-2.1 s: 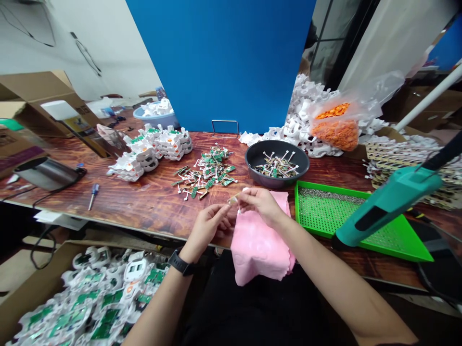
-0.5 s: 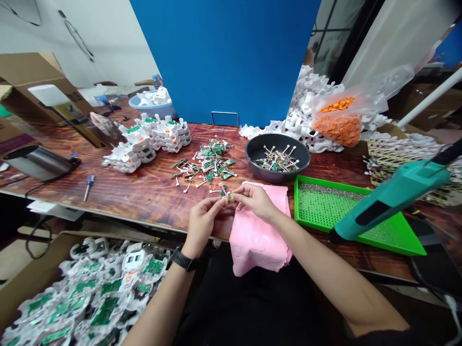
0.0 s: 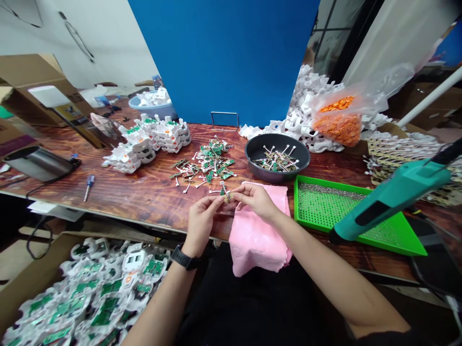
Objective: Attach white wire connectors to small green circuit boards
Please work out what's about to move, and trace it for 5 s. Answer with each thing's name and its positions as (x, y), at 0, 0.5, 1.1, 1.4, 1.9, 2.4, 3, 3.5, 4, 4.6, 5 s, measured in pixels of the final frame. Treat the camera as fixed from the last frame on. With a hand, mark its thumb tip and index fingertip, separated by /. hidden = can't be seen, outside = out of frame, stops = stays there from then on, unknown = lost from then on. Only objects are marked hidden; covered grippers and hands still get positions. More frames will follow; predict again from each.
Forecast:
small green circuit board with white wire: (223, 190) (223, 190) (223, 190) (223, 190) (223, 190) (223, 190) (223, 190) (223, 190) (224, 191) (230, 197) (230, 199)
left hand: (224, 199)/(225, 201) (233, 208)/(234, 204) (231, 208)/(230, 201) (226, 207)/(227, 202) (224, 204)/(225, 204) (224, 206)/(226, 209) (222, 205)/(225, 208) (218, 201)/(221, 199) (222, 195)/(220, 196) (227, 204)/(224, 196) (225, 202)/(229, 209)
right hand: (232, 196)/(233, 195) (234, 195)/(235, 198) (229, 203)/(228, 203) (230, 199)/(232, 202) (231, 197)/(229, 202) (231, 201)/(228, 202) (233, 200)/(227, 200) (233, 199)/(230, 195) (244, 184)/(241, 182) (235, 191)/(235, 201) (232, 194)/(232, 203)

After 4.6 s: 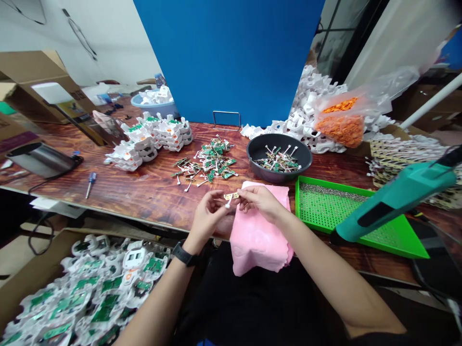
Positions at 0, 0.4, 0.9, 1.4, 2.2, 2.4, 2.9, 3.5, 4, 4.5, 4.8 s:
small green circuit board with white wire: (232, 196) (231, 198) (232, 199) (257, 165) hidden hidden hidden hidden hidden hidden hidden
small green circuit board with white wire: hidden hidden hidden hidden (224, 184) (233, 193) (232, 196) (259, 169) hidden hidden hidden
small green circuit board with white wire: hidden hidden hidden hidden (232, 178) (232, 178) (232, 178) (232, 178) (233, 181) (235, 190) (236, 190)
left hand: (228, 203)/(225, 196) (227, 201)/(230, 209) (230, 205)/(233, 210) (227, 195)/(230, 193) (224, 189)/(225, 187) (229, 200)/(229, 196) (228, 196)/(229, 206) (229, 187)/(230, 182) (231, 182)/(232, 185) (234, 192)/(237, 193) (233, 193)/(234, 202)
right hand: (237, 191)/(236, 201) (234, 194)/(234, 202) (233, 199)/(232, 200) (260, 170)/(256, 167) (244, 180)/(241, 189) (238, 189)/(238, 199) (235, 193)/(237, 201) (263, 167)/(258, 168) (247, 182)/(246, 177) (239, 189)/(238, 195) (241, 187)/(240, 195)

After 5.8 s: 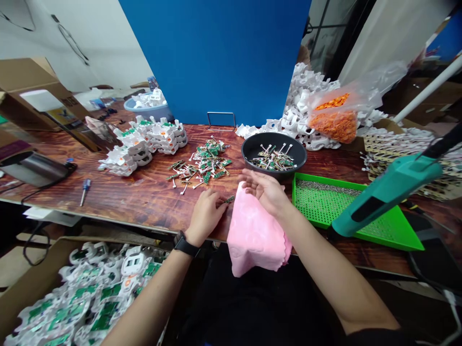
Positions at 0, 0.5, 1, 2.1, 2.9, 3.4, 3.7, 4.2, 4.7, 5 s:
small green circuit board with white wire: hidden hidden hidden hidden (190, 181) (227, 196) (229, 198) (240, 176) hidden hidden
small green circuit board with white wire: hidden hidden hidden hidden hidden hidden hidden hidden (213, 179) (226, 187)
left hand: (227, 203)/(226, 204) (222, 202)/(223, 195) (222, 196)/(225, 209) (212, 192)/(212, 189) (192, 182)/(192, 179) (226, 197)/(228, 202) (227, 204)/(228, 211) (220, 193)/(223, 196) (215, 181)/(217, 181) (226, 191)/(227, 189)
right hand: (251, 173)/(246, 173) (234, 189)/(234, 197) (230, 195)/(230, 198) (266, 162)/(263, 160) (240, 184)/(236, 184) (231, 195)/(229, 199) (230, 196)/(230, 198) (249, 174)/(247, 178) (248, 177)/(244, 176) (231, 190)/(229, 195)

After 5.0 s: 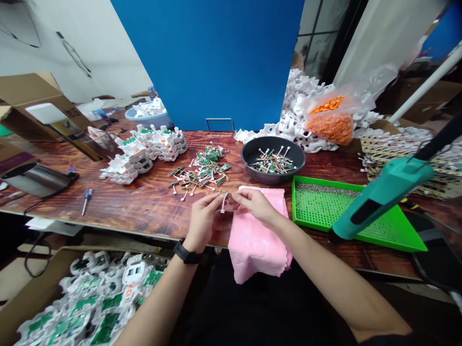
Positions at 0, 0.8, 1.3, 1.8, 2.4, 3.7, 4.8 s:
small green circuit board with white wire: hidden hidden hidden hidden hidden (230, 186) (234, 196)
left hand: (226, 196)/(227, 194) (224, 202)/(228, 204) (223, 187)/(218, 182) (225, 201)/(229, 198) (228, 195)/(227, 206) (228, 191)/(231, 190) (231, 196)/(232, 200)
right hand: (231, 195)/(230, 201) (232, 200)/(234, 207) (265, 165)/(255, 169) (238, 186)/(237, 195) (236, 189)/(235, 200) (244, 183)/(241, 181) (234, 194)/(232, 204)

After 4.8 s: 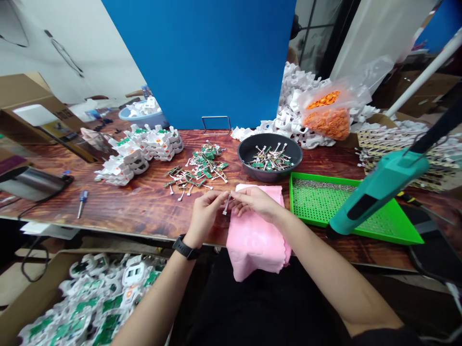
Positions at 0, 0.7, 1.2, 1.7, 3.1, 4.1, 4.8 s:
small green circuit board with white wire: hidden hidden hidden (216, 189) (224, 200) hidden hidden
left hand: (227, 195)/(228, 200) (225, 195)/(227, 201) (224, 189)/(222, 178) (217, 194)/(217, 193) (218, 203)/(218, 199) (217, 198)/(215, 188) (231, 194)/(231, 197)
right hand: (230, 193)/(229, 203) (229, 195)/(232, 199) (256, 170)/(247, 169) (237, 186)/(235, 185) (223, 203)/(225, 202) (251, 172)/(248, 169) (232, 188)/(232, 184)

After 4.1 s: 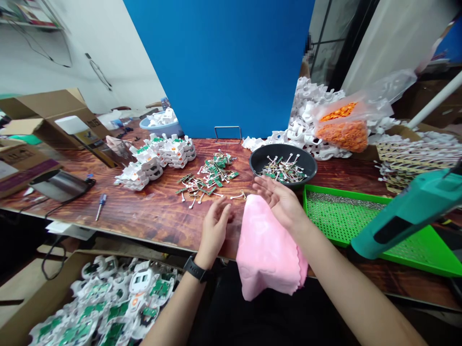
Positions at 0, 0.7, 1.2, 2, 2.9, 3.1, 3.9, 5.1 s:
small green circuit board with white wire: (243, 194) (240, 195) (242, 202) (239, 209) hidden hidden hidden hidden
small green circuit board with white wire: hidden hidden hidden hidden (210, 193) (234, 209) (235, 216) hidden
left hand: (230, 208)/(227, 197) (243, 205)/(243, 208) (244, 213)/(240, 217) (235, 211)/(238, 216) (216, 193)/(216, 194) (232, 212)/(233, 215) (232, 220)/(232, 221) (230, 222)/(221, 217)
right hand: (265, 183)/(262, 179) (245, 198)/(245, 194) (244, 201)/(241, 202) (240, 209)/(241, 215) (255, 193)/(251, 191) (240, 210)/(235, 202) (236, 217)/(233, 215) (251, 199)/(248, 198)

